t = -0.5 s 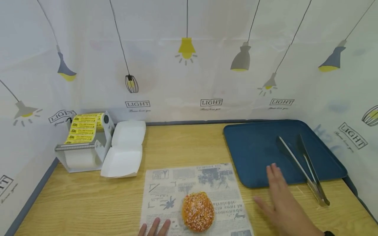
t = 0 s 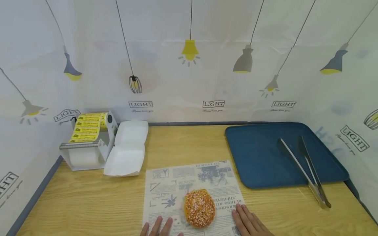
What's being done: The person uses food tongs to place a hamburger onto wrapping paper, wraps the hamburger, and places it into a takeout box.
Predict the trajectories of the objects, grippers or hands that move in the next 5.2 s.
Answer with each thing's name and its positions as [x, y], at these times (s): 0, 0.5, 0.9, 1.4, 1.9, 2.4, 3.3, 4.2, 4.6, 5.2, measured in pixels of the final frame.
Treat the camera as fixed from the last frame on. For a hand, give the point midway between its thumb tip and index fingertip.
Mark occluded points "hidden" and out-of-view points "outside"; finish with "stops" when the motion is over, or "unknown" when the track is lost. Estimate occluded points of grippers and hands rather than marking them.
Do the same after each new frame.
newsprint wrapping paper: [194, 200] [194, 200] [194, 200] [195, 199] [196, 196] [201, 205] [202, 207] stops
right hand: [230, 224] [230, 219] [230, 217] [229, 219] [233, 213] [246, 206] [248, 204] outside outside unknown

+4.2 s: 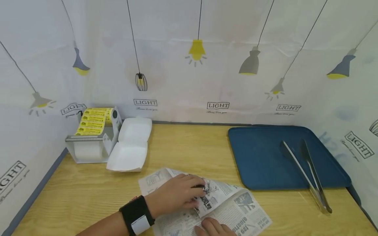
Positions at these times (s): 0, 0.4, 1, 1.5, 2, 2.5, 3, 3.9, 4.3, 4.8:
newsprint wrapping paper: [204, 206] [205, 206] [204, 205] [204, 205] [208, 203] [208, 204] [207, 201] [205, 204] [205, 205] [213, 206]
left hand: [202, 196] [203, 197] [203, 197] [203, 197] [203, 192] [204, 186] [204, 175] [203, 185] [205, 199] [206, 201]

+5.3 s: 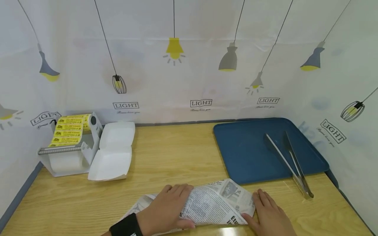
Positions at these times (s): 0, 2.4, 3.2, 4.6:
newsprint wrapping paper: [202, 206] [198, 207] [191, 209] [191, 209]
left hand: [195, 200] [195, 203] [195, 203] [192, 190]
right hand: [244, 201] [214, 181] [191, 195] [192, 200]

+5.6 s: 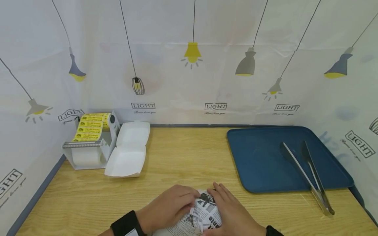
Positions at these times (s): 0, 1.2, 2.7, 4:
left hand: [194, 203] [207, 205] [206, 208] [207, 210]
right hand: [205, 204] [226, 223] [230, 224] [229, 225]

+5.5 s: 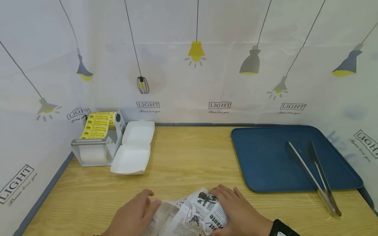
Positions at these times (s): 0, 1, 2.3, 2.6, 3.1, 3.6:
newsprint wrapping paper: [194, 215] [193, 215] [208, 211] [209, 209] stops
left hand: [163, 197] [151, 217] [207, 184] [208, 181] [208, 200] [210, 202]

